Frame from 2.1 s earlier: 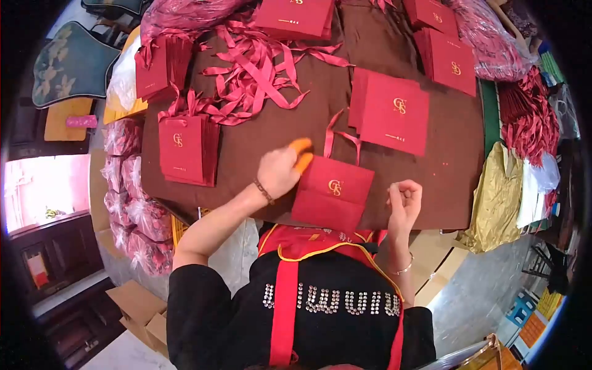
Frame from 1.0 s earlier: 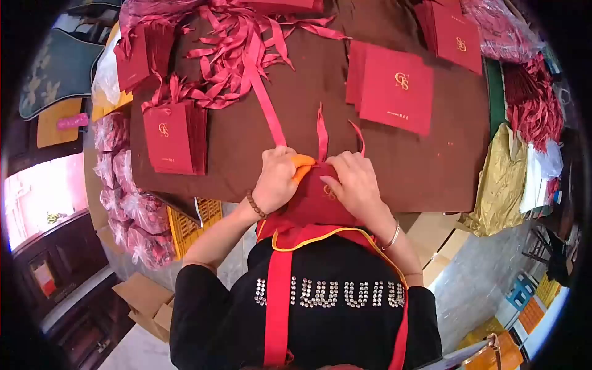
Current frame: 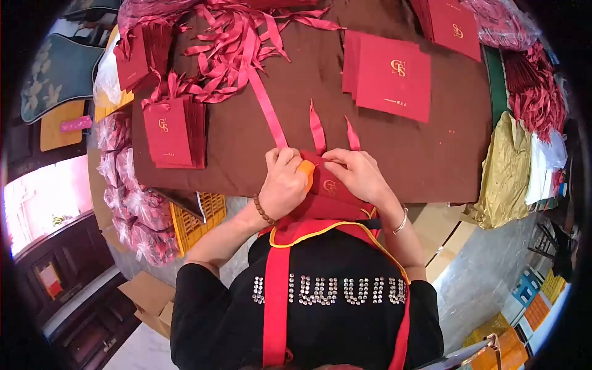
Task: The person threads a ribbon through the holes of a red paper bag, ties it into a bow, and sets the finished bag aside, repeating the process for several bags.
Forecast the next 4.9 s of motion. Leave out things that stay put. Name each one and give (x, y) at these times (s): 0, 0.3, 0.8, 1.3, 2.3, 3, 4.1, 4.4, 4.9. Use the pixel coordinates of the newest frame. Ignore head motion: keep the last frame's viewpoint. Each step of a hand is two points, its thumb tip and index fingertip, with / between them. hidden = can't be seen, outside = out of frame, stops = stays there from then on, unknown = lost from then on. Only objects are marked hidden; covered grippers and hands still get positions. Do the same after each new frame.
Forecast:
red satin ribbon: (276, 128) (278, 128) (280, 128) (286, 126) (286, 128) (282, 120) (297, 179) (294, 146) (289, 142)
left hand: (305, 175)/(309, 167) (309, 182)/(311, 172) (312, 180)/(310, 175) (310, 177)/(309, 172) (315, 174)/(317, 167) (317, 174)/(318, 159) (334, 159)/(332, 155) (310, 112)/(312, 108) (261, 89)/(246, 80)
right hand: (329, 164)/(329, 158) (331, 167)/(327, 160) (332, 171)/(327, 163) (332, 171)/(329, 164) (336, 168)/(332, 159) (335, 176)/(329, 168) (332, 188)/(333, 180) (338, 175)/(338, 163) (363, 185)/(369, 169)

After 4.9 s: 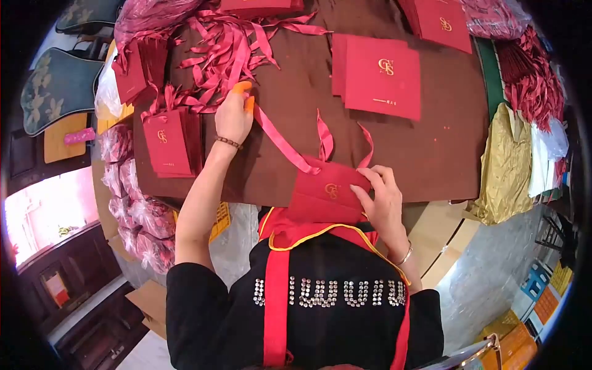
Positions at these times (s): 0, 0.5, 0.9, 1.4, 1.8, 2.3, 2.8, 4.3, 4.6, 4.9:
red paper bag with gold logo: (328, 192) (332, 196) (343, 197) (347, 201) (346, 206) (343, 210) (330, 204) (317, 200) (315, 202) (318, 205)
red satin ribbon: (285, 148) (284, 153) (287, 177) (289, 185) (287, 188) (344, 192) (309, 208) (309, 206) (308, 206) (311, 219)
left hand: (254, 97)/(240, 89) (255, 96)/(244, 88) (335, 182)/(340, 176) (333, 195)/(345, 185) (336, 199)/(338, 193) (342, 198)/(343, 184) (334, 177)/(338, 175) (341, 180)/(336, 179) (341, 179)/(335, 181) (347, 163)/(342, 161)
right hand: (357, 187)/(363, 171) (365, 192)/(375, 182) (365, 189)/(367, 183) (361, 195)/(366, 184) (357, 196)/(360, 185) (357, 200)/(356, 192) (353, 201)/(352, 193) stops

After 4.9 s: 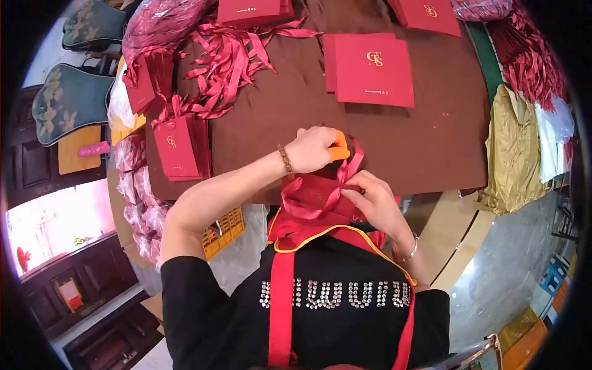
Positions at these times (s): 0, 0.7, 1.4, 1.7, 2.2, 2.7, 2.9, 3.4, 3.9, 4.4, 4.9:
red paper bag with gold logo: (317, 198) (308, 188) (311, 185) (320, 180) (321, 184) (318, 183) (316, 184) (305, 181) (304, 180) (304, 177) (308, 181)
red satin ribbon: (313, 213) (332, 142) (328, 136) (342, 148) (345, 150) (348, 155) (346, 156) (328, 155) (335, 159) (334, 162) (336, 165)
left hand: (344, 155)/(340, 155) (318, 82)/(323, 89) (324, 78)/(331, 80) (283, 73)/(285, 58) (298, 181)/(299, 150) (297, 180)/(305, 151) (296, 178)/(301, 152) (290, 145)/(303, 142) (291, 129)/(294, 135) (276, 108)/(281, 114) (295, 116)/(299, 118)
right hand: (349, 190)/(351, 185) (338, 199)/(345, 189) (338, 203)/(355, 194) (346, 191)/(353, 180) (356, 173)/(357, 172) (331, 131)/(326, 123) (366, 136)/(367, 122) (333, 186)/(340, 161) (332, 192)/(338, 173) (329, 195)/(337, 176) (333, 189)/(343, 178)

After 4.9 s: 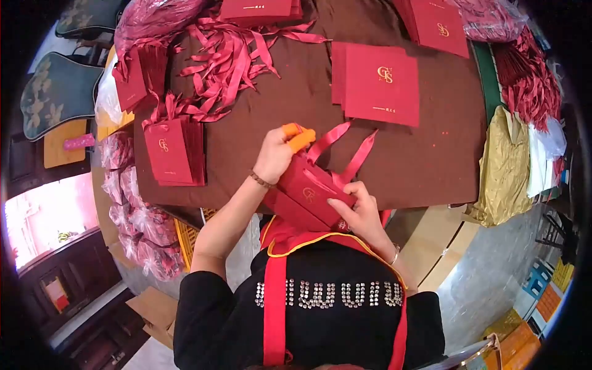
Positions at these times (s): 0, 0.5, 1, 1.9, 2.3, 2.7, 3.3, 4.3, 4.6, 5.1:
red paper bag with gold logo: (308, 194) (304, 198) (314, 194) (322, 197) (328, 202) (320, 201) (316, 201) (116, 163) (139, 167) (141, 158)
red satin ribbon: (338, 180) (318, 179) (331, 186) (339, 191) (349, 199) (336, 197) (336, 205) (98, 142) (106, 137) (122, 127)
left hand: (298, 128)/(301, 129) (280, 113)/(286, 119) (283, 156)/(283, 129) (308, 190)/(310, 157) (318, 200)/(327, 164) (305, 196)/(309, 160) (304, 197)/(310, 162) (114, 170)/(96, 155) (136, 163)/(122, 147) (183, 136)/(168, 124)
right hand: (333, 203)/(343, 192) (326, 211)/(343, 203) (337, 205)/(349, 193) (377, 186)/(380, 174) (348, 164)/(353, 141) (359, 178)/(360, 154) (379, 220)/(380, 217) (377, 173)/(377, 163) (375, 172)/(373, 165) (373, 177)/(372, 170)

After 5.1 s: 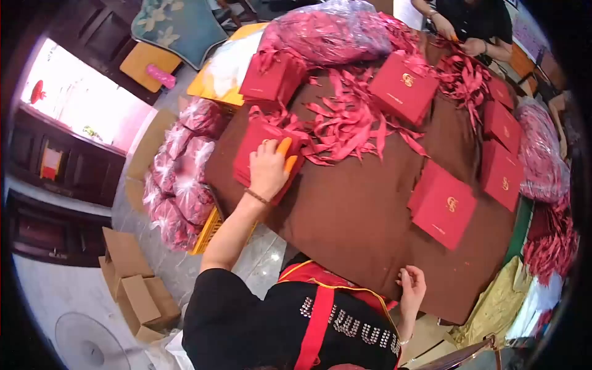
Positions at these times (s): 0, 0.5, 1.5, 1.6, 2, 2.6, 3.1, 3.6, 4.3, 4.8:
red paper bag with gold logo: (263, 150) (284, 147) (284, 147) (284, 147) (284, 147) (301, 148) (255, 146) (241, 144) stops
red satin ribbon: (274, 117) (292, 123) (292, 123) (292, 123) (292, 123) (307, 123) (263, 123) (246, 121) (235, 122) hidden
red paper bag with gold logo: (446, 210) (446, 210) (447, 222) (425, 244) (415, 256) (394, 259) (393, 258) (390, 258) (389, 252) (391, 257)
stack of ribboned red bags: (265, 162) (265, 162) (265, 162) (265, 162) (265, 162) (303, 154) (260, 151) (247, 149) (253, 152) (253, 152)
pile of loose red ribbons: (349, 120) (349, 120) (349, 120) (349, 120) (349, 120) (349, 120) (349, 120) (349, 120) (367, 117) (382, 129)
left hand: (299, 159)/(295, 141) (372, 179)/(376, 165) (441, 208)/(441, 195) (427, 223)/(426, 213) (357, 147)/(356, 128) (383, 153)/(384, 133) (320, 155)/(317, 131) (295, 146)/(303, 129) (411, 155)/(418, 141) (348, 111)/(345, 108)
right hand: (410, 275)/(411, 270) (463, 255)/(467, 249) (471, 212)/(502, 202) (453, 224)/(476, 204) (431, 242)/(444, 230) (408, 247)/(419, 233) (400, 248)/(411, 232) (400, 248)/(410, 232) (399, 246)/(409, 231) (401, 247)/(410, 239)

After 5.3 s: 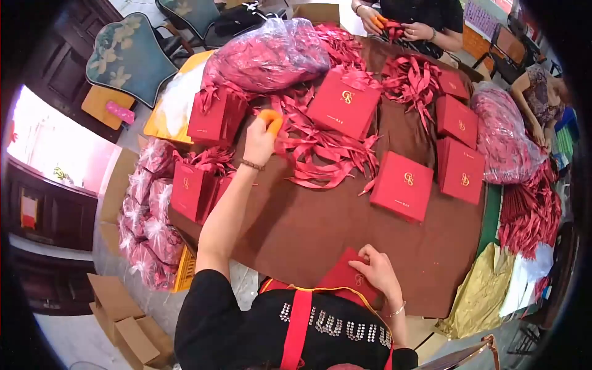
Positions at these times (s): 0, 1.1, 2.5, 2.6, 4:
red satin ribbon: (281, 137) (273, 214) (300, 239) (290, 245) (315, 239)
pile of loose red ribbons: (316, 146) (337, 161) stops
left hand: (273, 129)/(272, 128) (333, 220)/(335, 212) (352, 257)/(350, 254) (352, 258)/(350, 254) (351, 263)/(350, 262)
right hand: (353, 260)/(364, 255) (360, 250)/(358, 245) (365, 260)/(363, 254) (363, 261)/(361, 255) (358, 270)/(360, 267)

